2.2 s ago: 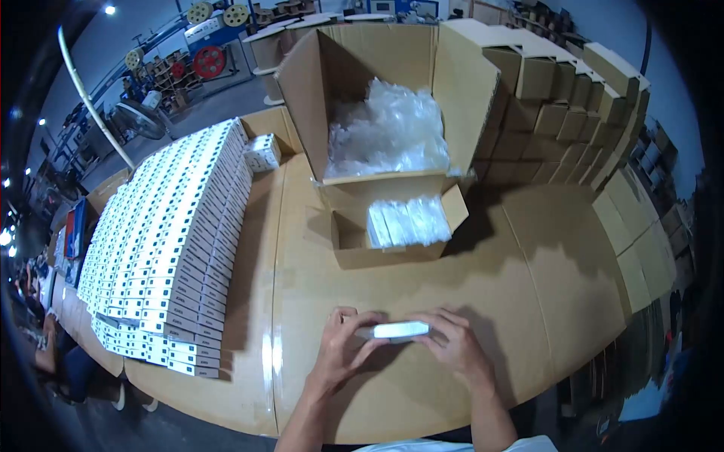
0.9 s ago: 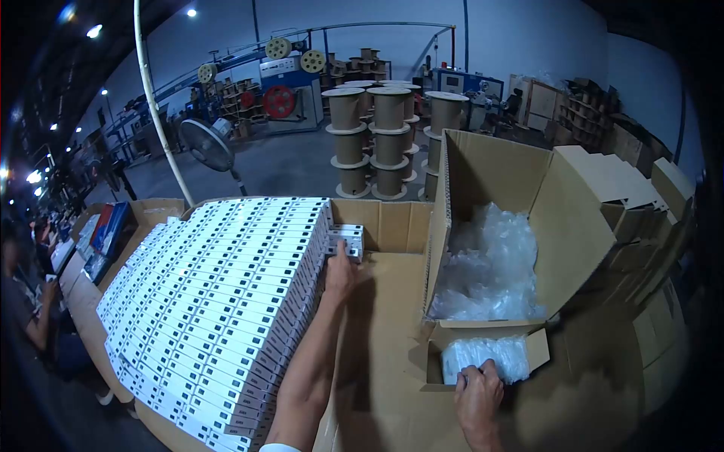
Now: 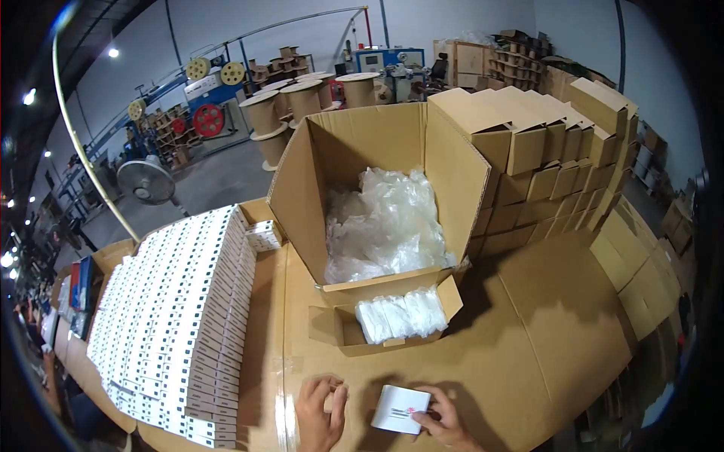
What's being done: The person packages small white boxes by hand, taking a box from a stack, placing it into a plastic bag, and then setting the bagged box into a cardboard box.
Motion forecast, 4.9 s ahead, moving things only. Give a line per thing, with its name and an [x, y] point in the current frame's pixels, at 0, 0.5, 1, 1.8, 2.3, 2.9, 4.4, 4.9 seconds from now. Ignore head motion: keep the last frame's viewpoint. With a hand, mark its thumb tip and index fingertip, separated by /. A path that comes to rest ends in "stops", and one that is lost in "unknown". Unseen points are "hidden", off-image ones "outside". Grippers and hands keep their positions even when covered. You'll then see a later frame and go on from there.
small white box with logo: [400, 409] [442, 391] [445, 380] [436, 390] [438, 392] [441, 399] [413, 387] [430, 380]
clear plastic bag: hidden hidden [361, 168] [352, 168] [346, 167] [351, 166] [393, 410] [405, 409]
left hand: [338, 392]/[338, 384] [374, 189]/[356, 182] [353, 160]/[344, 158] [340, 161]/[332, 161] [329, 156]/[338, 147] [335, 161]/[325, 133] [368, 394]/[375, 399] [407, 415]/[396, 398]
right hand: [414, 413]/[420, 387] [446, 403]/[442, 398] [444, 403]/[439, 400] [443, 407]/[436, 403] [443, 409]/[439, 406] [447, 413]/[443, 408] [412, 409]/[413, 404] [421, 403]/[426, 400]

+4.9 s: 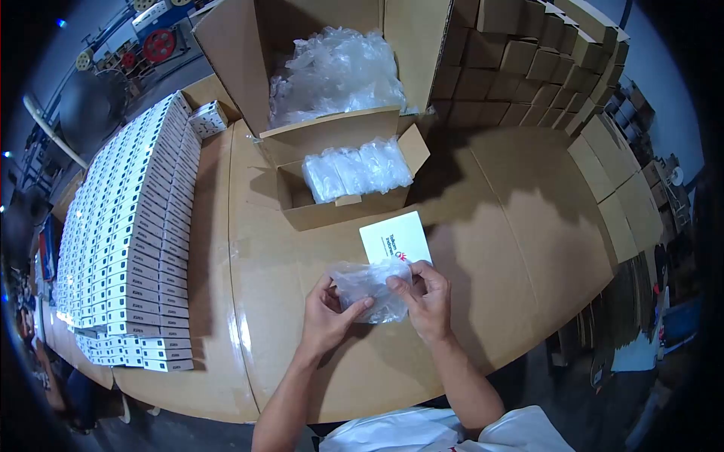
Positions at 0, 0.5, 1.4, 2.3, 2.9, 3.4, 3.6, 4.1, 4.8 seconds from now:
small white box with logo: [396, 243] [407, 240] [401, 242] [425, 260] [414, 266] [394, 263] [385, 261] [362, 264] [346, 262]
clear plastic bag: [369, 290] [374, 296] [374, 299] [377, 299] [377, 303] [373, 302] [366, 303] [361, 314] [363, 300]
left hand: [371, 300]/[357, 276] [369, 306]/[357, 284] [378, 314]/[367, 289] [379, 317]/[370, 293] [380, 318]/[372, 294] [379, 315]/[370, 287] [378, 314]/[369, 282] [348, 282]/[352, 274] [336, 278]/[334, 261]
right hand: [388, 281]/[394, 279] [407, 282]/[411, 272] [415, 273]/[438, 226] [442, 271]/[453, 237] [434, 271]/[433, 235] [409, 269]/[414, 236] [399, 268]/[407, 236] [388, 304]/[390, 239] [373, 294]/[381, 236]

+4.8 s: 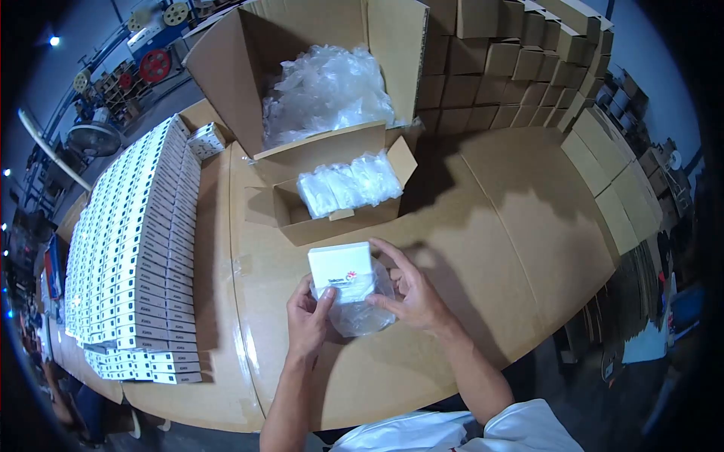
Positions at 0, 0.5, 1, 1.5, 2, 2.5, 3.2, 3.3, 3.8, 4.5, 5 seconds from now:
small white box with logo: [342, 273] [353, 283] [357, 290] [353, 291] [358, 296] [358, 293] [360, 297] [360, 299] [334, 254] [299, 192] [298, 198]
clear plastic bag: [360, 308] [357, 305] [357, 288] [353, 295] [357, 295] [355, 294] [358, 300] [358, 302] [333, 251] [299, 192] [298, 198]
left hand: [333, 289]/[331, 273] [318, 286]/[317, 283] [319, 287]/[318, 287] [337, 298]/[332, 282] [339, 290]/[327, 300] [338, 287]/[323, 295] [348, 310]/[339, 293] [347, 311]/[334, 291] [224, 225]/[218, 218] [209, 147]/[198, 134] [197, 157]/[197, 153]
right hand: [369, 302]/[374, 247] [371, 299]/[369, 259] [380, 277]/[374, 263] [375, 294]/[365, 280] [376, 284]/[392, 289] [379, 303]/[369, 288] [376, 303]/[372, 284] [376, 305]/[369, 288] [355, 268]/[361, 255] [298, 210]/[297, 196] [292, 217]/[302, 207]

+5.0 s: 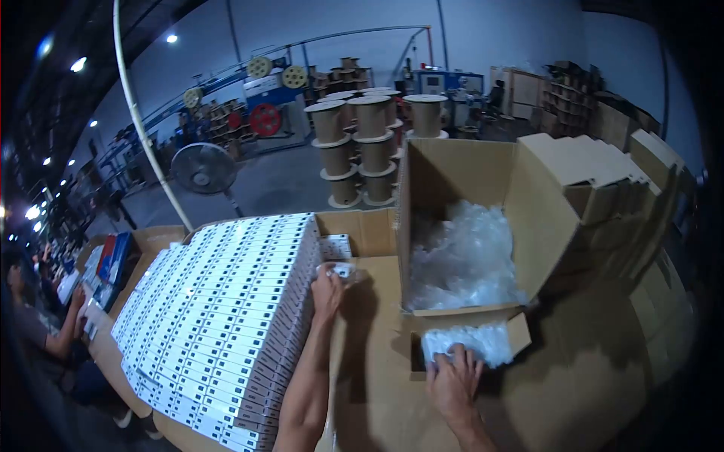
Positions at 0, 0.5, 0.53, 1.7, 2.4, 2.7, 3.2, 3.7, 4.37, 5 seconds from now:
small white box with logo: [338, 271] [408, 438] [414, 442] [470, 431] [476, 402] [477, 401] [473, 401] [474, 405] [479, 402] [519, 396]
clear plastic bag: hidden hidden hidden [480, 266] [448, 430] [450, 432] [453, 424] [452, 420] [446, 441] [462, 439]
left hand: [335, 272]/[333, 266] [397, 447]/[383, 433] [401, 451]/[389, 438] [466, 276]/[475, 260] [432, 427]/[436, 421] [438, 423]/[433, 424] [447, 426]/[444, 420] [448, 430]/[443, 417] [455, 440]/[448, 433] [466, 450]/[461, 432]
right hand: [429, 367]/[438, 360] [421, 451]/[432, 420] outside/[435, 424] [479, 445]/[474, 440] [469, 426]/[470, 424] [470, 425]/[470, 424] [465, 427]/[466, 422] [468, 428]/[468, 429] [466, 436]/[471, 422] [514, 416]/[542, 388]

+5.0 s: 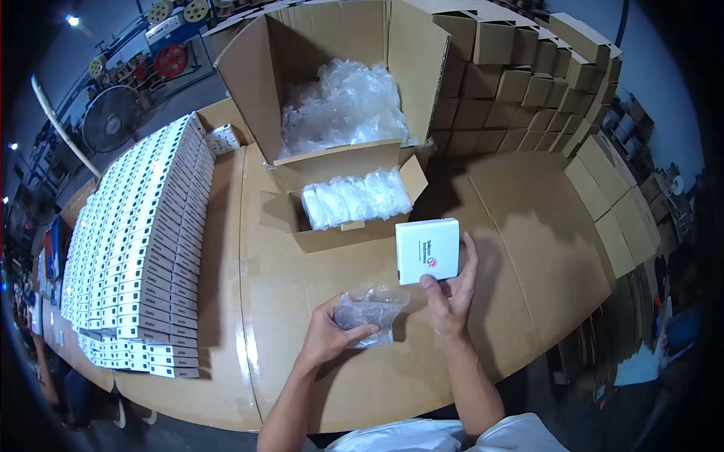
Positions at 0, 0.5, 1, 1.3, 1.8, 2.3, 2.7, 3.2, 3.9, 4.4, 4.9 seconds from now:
small white box with logo: [428, 251] [397, 275] [398, 287] [382, 291] [359, 287] [365, 296] [361, 312] [356, 312] [360, 299] [360, 309] [363, 302]
clear plastic bag: [371, 314] [365, 321] [368, 324] [367, 329] [354, 327] [363, 307] [361, 313] [356, 312] [357, 298] [358, 309] [360, 301]
left hand: [379, 329]/[368, 306] [379, 328]/[366, 309] [381, 333]/[369, 310] [382, 336]/[371, 301] [344, 296]/[351, 292] [340, 296]/[340, 283] [343, 297]/[345, 287] [328, 295]/[331, 289] [342, 302]/[333, 279] [344, 307]/[337, 310] [343, 292]/[324, 307]
right hand: [424, 276]/[456, 240] [414, 288]/[431, 263] [414, 289]/[419, 268] [394, 291]/[404, 269] [376, 318]/[386, 266] [386, 299]/[387, 280] [383, 300]/[379, 296] [376, 308]/[373, 292] [375, 303]/[373, 281] [382, 307]/[377, 297] [383, 306]/[381, 296]

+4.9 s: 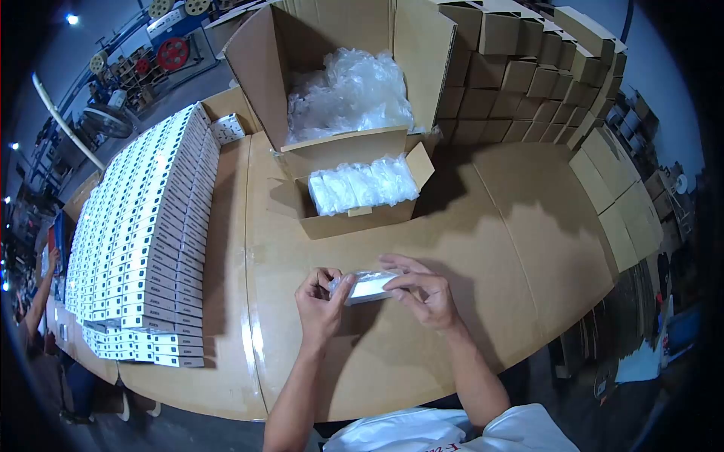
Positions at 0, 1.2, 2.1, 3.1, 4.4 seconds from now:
small white box with logo: [370, 287] [366, 291] [305, 188] [304, 198] [304, 198]
clear plastic bag: [368, 286] [363, 293] [305, 188] [304, 198] [304, 198]
small white box with logo: [228, 131] [228, 131] [221, 130] [213, 136] [420, 266]
left hand: [350, 277]/[331, 292] [349, 298]/[331, 268] [224, 146]/[214, 130] [208, 155]/[203, 144] [310, 46]/[296, 50]
right hand: [390, 292]/[388, 282] [389, 298]/[380, 282] [300, 208]/[303, 186] [294, 259]/[298, 216] [414, 300]/[408, 286]

